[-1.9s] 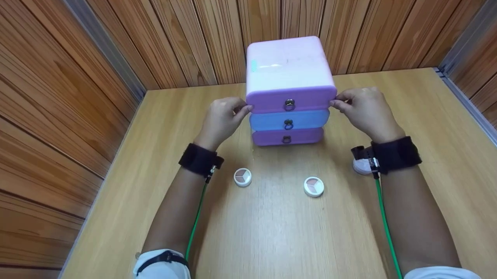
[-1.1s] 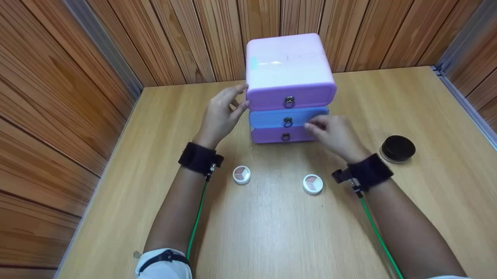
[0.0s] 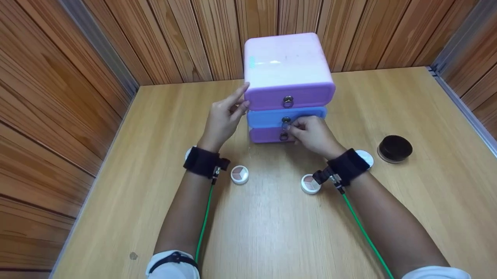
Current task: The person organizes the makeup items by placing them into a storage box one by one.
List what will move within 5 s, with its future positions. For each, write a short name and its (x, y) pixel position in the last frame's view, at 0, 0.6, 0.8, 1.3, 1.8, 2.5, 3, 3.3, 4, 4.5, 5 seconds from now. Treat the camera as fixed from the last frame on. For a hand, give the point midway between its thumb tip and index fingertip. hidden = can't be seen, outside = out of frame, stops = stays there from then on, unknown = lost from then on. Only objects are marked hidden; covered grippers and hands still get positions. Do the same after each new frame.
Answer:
blue drawer with ring pull: (287, 118) (289, 128) (290, 131) (290, 137) stops
round jar with black lid: (394, 149) (394, 149) (394, 149) (394, 149) (394, 149) (394, 149) (394, 149) (394, 149) (392, 147) (383, 141) (361, 134)
right hand: (292, 132) (296, 147) (298, 154) (299, 170) (300, 180) (296, 181) (327, 171) (376, 137) (389, 144) (381, 138) (359, 131)

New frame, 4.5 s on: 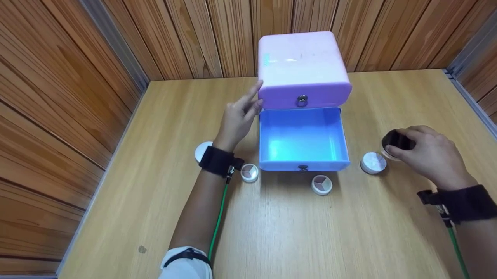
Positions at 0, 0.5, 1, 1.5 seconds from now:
round jar with black lid: (398, 144) (377, 136) (348, 130) (311, 135)
right hand: (396, 141) (374, 133) (343, 129) (306, 135)

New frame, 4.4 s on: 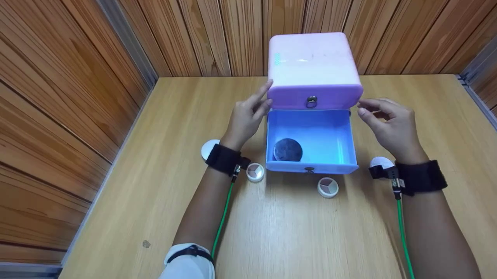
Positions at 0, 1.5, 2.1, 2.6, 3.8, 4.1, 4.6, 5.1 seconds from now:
round jar with shiny silver lid: (210, 150) (210, 150) (210, 150) (210, 150) (215, 149) (216, 143) (230, 131) (245, 126)
left hand: (275, 92) (273, 92) (254, 110) (235, 132) (227, 151) (229, 143) (243, 134) (258, 131)
right hand: (362, 107) (344, 121) (342, 132) stops

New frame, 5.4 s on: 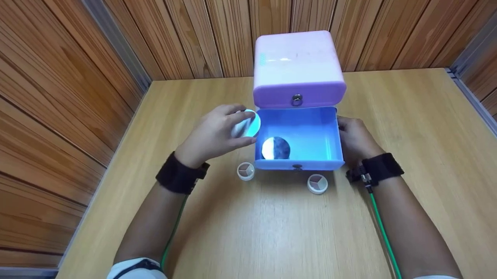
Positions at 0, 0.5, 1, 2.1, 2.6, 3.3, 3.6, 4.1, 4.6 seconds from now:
round jar with shiny silver lid: (245, 125) (272, 124) (302, 128) (320, 144) (320, 148) (319, 150) stops
left hand: (259, 129) (286, 129) (315, 134) (335, 143) (334, 149) (331, 150) (322, 140) (261, 147) (260, 169)
right hand: (330, 126) (331, 126) (331, 126) (329, 124) (330, 125) (329, 125) (329, 126) (344, 130) (346, 173)

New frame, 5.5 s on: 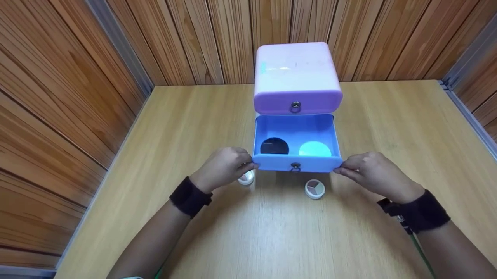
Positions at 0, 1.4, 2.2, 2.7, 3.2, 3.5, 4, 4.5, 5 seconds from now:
blue drawer with ring pull: (297, 144) (294, 127) (294, 122) stops
purple drawer with ring pull: hidden (290, 139) (290, 139) (290, 139) (291, 139) (291, 142) (292, 148) (292, 157) (293, 158)
left hand: (259, 167) (261, 135) (261, 129) (260, 130) (261, 129) (262, 127) stops
right hand: (342, 174) (335, 137) (336, 132) (300, 158) (295, 150) (294, 153) (295, 168) (296, 185) (296, 189)

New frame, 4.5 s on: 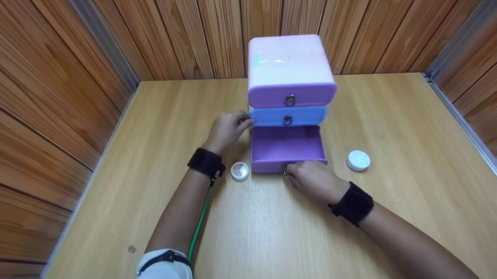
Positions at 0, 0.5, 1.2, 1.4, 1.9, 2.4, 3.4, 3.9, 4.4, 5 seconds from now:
small round three-shade concealer pot: (310, 182) (310, 182) (310, 182) (309, 182) (308, 183) (305, 183) (274, 140) (267, 147) (266, 155) (266, 160)
right hand: (291, 178) (292, 183) (269, 190) (294, 186) (313, 189) (308, 185) (273, 141) (267, 148) (269, 157) (271, 163)

